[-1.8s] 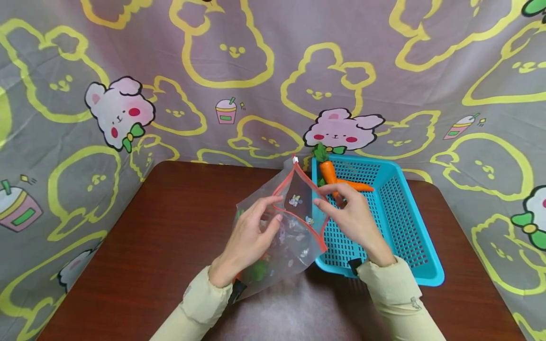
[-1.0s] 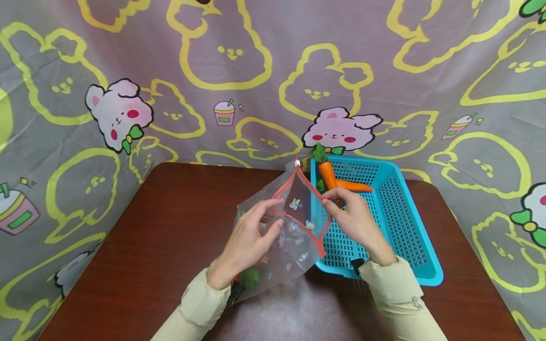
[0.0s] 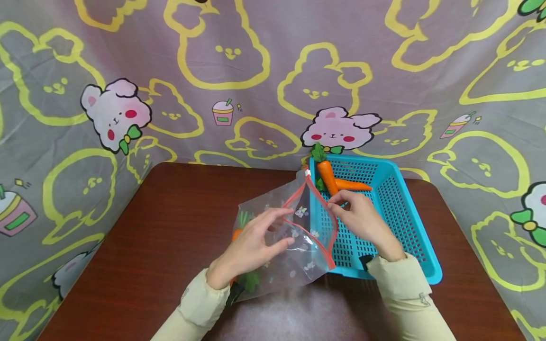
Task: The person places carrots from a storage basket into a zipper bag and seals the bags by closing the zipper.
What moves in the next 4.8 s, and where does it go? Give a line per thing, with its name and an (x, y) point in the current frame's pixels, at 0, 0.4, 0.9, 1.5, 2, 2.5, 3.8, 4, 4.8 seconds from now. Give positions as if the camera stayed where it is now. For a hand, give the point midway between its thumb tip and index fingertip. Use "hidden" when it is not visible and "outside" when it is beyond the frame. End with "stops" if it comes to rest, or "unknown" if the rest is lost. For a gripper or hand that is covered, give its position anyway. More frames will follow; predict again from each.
right hand: (329, 206) (329, 205) (334, 196) (342, 182) (339, 180) (335, 178) (328, 177) stops

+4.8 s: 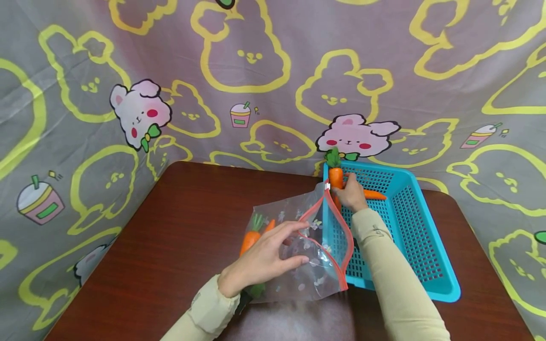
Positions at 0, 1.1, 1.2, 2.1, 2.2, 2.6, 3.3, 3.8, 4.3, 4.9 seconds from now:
orange carrot with green leaves: (336, 183) (337, 183) (337, 184) (341, 186) (341, 186) (344, 186) (347, 187) (348, 186) (350, 184) (352, 182)
right hand: (340, 181) (339, 181) (339, 181) (343, 180) (343, 180) (345, 180) (347, 182) (349, 181) (352, 177) (355, 173)

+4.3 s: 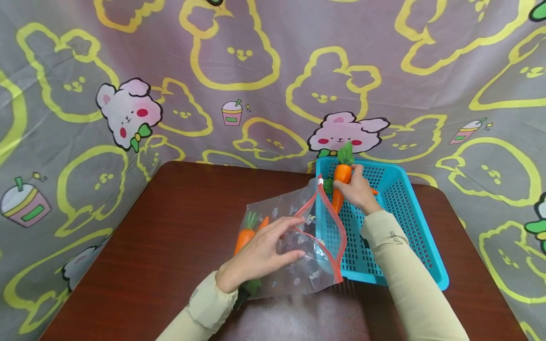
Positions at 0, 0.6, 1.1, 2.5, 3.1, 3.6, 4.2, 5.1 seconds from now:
orange carrot with green leaves: (341, 181) (343, 179) (348, 175) (356, 173) (352, 176) (348, 182) (339, 189) (327, 202)
left hand: (304, 239) (305, 239) (305, 239) (306, 235) (306, 233) (306, 229) (305, 226) (304, 222)
right hand: (344, 174) (346, 170) (351, 163) (360, 160) (357, 161) (350, 169) (345, 178) (332, 192)

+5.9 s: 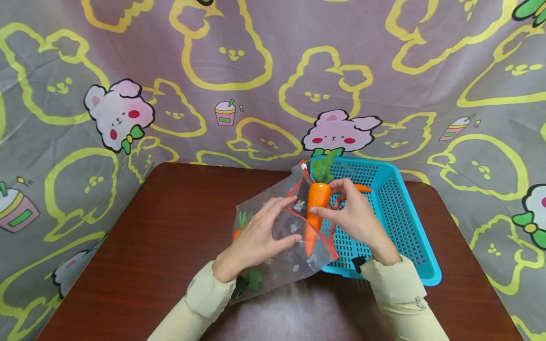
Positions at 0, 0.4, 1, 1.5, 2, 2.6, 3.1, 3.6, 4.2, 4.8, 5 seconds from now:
orange carrot with green leaves: (317, 208) (315, 212) (315, 214) (313, 216) (292, 230) stops
right hand: (322, 199) (320, 202) (318, 206) (317, 208) (321, 205) (327, 196) (337, 190) (346, 181) (346, 172) (341, 181) (341, 185)

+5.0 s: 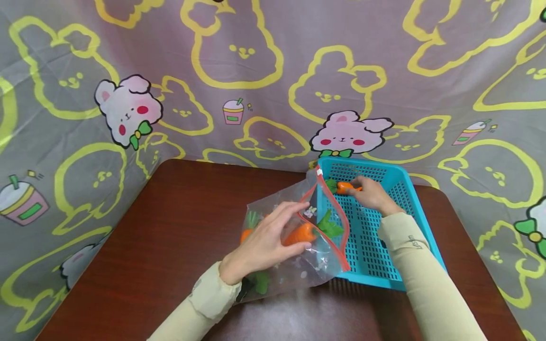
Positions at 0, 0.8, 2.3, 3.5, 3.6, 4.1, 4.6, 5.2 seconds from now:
orange carrot with green leaves: (348, 189) (351, 189) (352, 194) (348, 205) (348, 205) (346, 206) (345, 206) (352, 209)
blue plastic basket: (379, 223) (379, 223) (379, 223) (379, 223) (379, 223) (379, 223) (379, 223) (389, 234)
right hand: (349, 188) (346, 193) (344, 195) (341, 210) (341, 209) (341, 211) (341, 211) (341, 204)

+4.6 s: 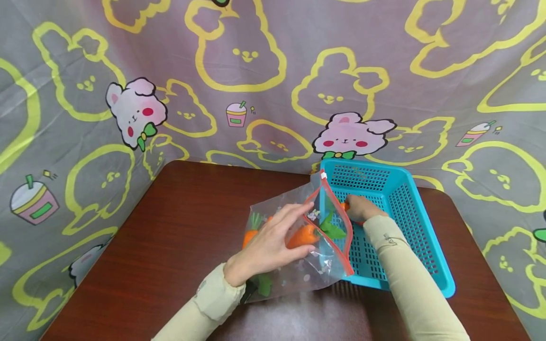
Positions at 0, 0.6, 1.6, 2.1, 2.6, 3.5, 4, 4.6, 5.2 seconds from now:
orange carrot with green leaves: (347, 207) (353, 209) (358, 201) (360, 193) (364, 180) (364, 167) (367, 162) (358, 170) (338, 192)
blue plastic basket: (383, 224) (391, 235) stops
right hand: (343, 212) (344, 205) (349, 194) (354, 184) (362, 167) (366, 150) (373, 142) (364, 150) (343, 169)

